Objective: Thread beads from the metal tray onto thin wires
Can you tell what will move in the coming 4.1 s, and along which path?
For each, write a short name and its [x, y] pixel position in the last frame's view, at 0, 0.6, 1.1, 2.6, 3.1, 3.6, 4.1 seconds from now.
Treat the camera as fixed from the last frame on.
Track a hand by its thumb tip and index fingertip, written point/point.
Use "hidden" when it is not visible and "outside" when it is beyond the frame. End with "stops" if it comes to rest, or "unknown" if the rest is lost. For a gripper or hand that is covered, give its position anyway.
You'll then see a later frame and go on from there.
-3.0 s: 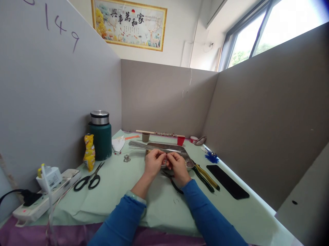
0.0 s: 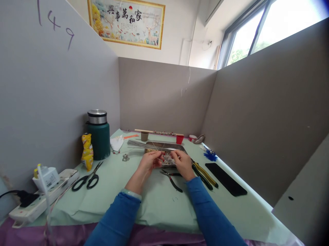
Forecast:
left hand: [163, 153]/[165, 154] [161, 153]/[162, 155] [159, 153]/[161, 153] [168, 157]/[166, 160] stops
right hand: [172, 152]/[171, 158] [169, 159]/[170, 163] [168, 164]/[167, 162] [178, 145]/[175, 146] stops

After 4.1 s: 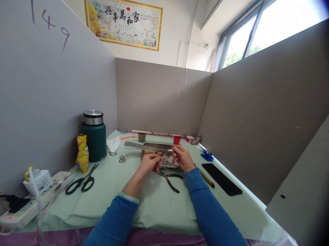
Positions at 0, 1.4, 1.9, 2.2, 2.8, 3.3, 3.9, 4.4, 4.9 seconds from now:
left hand: [164, 157]/[160, 161] [164, 156]/[166, 159] [164, 156]/[166, 159] [165, 157]/[165, 159] [156, 150]/[160, 152] [155, 150]/[158, 152] [160, 154]/[161, 155] [159, 160]/[160, 165] [167, 160]/[166, 164]
right hand: [174, 148]/[173, 146] [169, 151]/[167, 154] [169, 150]/[167, 154] [168, 150]/[167, 152] [163, 155]/[160, 154] [163, 155]/[159, 155] [164, 153]/[163, 156] [162, 153]/[161, 156] [167, 152]/[165, 157]

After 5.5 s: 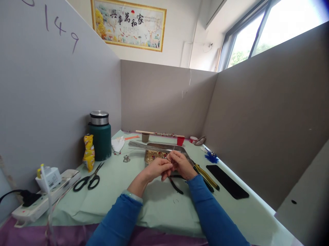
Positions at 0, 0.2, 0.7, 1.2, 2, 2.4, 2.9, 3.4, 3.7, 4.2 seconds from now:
thin beaded wire: [171, 160] [170, 157] [164, 155] [166, 154] [166, 154] [164, 154] [170, 161] [170, 164] [166, 154] [162, 155]
left hand: [173, 166]/[173, 172] [172, 160]/[171, 167] [166, 153]/[163, 161] [166, 156]/[168, 161] [167, 153]/[167, 159] [164, 152]/[167, 157] [173, 165]/[171, 170] [175, 172]/[172, 179] [166, 154]/[169, 159] [163, 154]/[163, 159]
right hand: [170, 154]/[170, 159] [173, 150]/[171, 156] [167, 158]/[163, 159] [171, 152]/[165, 154] [168, 154]/[167, 158] [169, 155]/[165, 156] [171, 153]/[168, 158] [169, 159]/[171, 165] [170, 154]/[168, 153] [166, 158]/[161, 158]

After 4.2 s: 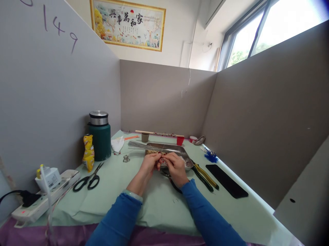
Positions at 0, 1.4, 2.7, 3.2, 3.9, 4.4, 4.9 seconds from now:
left hand: [163, 154]/[162, 159] [164, 154]/[165, 156] [159, 150]/[158, 153] [161, 152]/[160, 156] [167, 157]/[165, 161] [170, 159]/[167, 164] [167, 156]/[164, 162]
right hand: [166, 158]/[161, 158] [168, 156]/[165, 156] [177, 149]/[175, 150] [177, 162]/[176, 162] [179, 148]/[179, 146] [182, 145]/[180, 147] [179, 148]/[178, 148]

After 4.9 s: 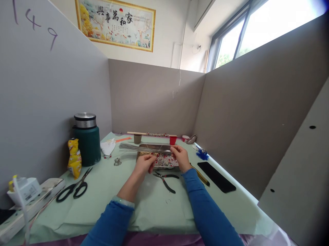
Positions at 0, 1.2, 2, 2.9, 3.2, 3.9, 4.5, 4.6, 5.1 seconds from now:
left hand: [158, 157]/[156, 163] [151, 153]/[150, 158] [151, 153]/[150, 158] [151, 153]/[151, 158] [153, 154]/[153, 159] [162, 162]/[160, 167] [162, 161]/[159, 166] [162, 161]/[159, 166] [161, 157]/[163, 158]
right hand: [171, 148]/[170, 148] [162, 158]/[161, 157] [168, 158]/[166, 158] [159, 161]/[159, 162] [166, 150]/[166, 154] [170, 149]/[169, 150] [170, 149]/[169, 150] [170, 149]/[169, 150] [170, 148]/[165, 149]

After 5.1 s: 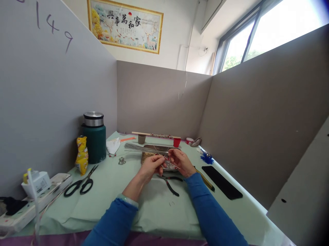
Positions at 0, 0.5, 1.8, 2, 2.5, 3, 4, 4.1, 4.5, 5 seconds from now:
thin beaded wire: [165, 158] [164, 158] [158, 156] [159, 156] [159, 157] [161, 156] [164, 158] [164, 160] [165, 159] [158, 156]
left hand: [166, 158]/[167, 159] [164, 157]/[167, 162] [157, 153]/[161, 156] [157, 154]/[161, 156] [160, 156]/[161, 157] [162, 157]/[162, 162] [165, 160]/[166, 164] [167, 163]/[167, 169] [168, 162]/[167, 168] [160, 154]/[159, 160]
right hand: [175, 150]/[169, 151] [169, 153]/[167, 158] [164, 159]/[161, 159] [164, 159]/[160, 159] [163, 159]/[161, 161] [165, 156]/[164, 159] [170, 151]/[167, 157] [165, 155]/[162, 159] [167, 152]/[166, 158] [162, 162]/[156, 162]

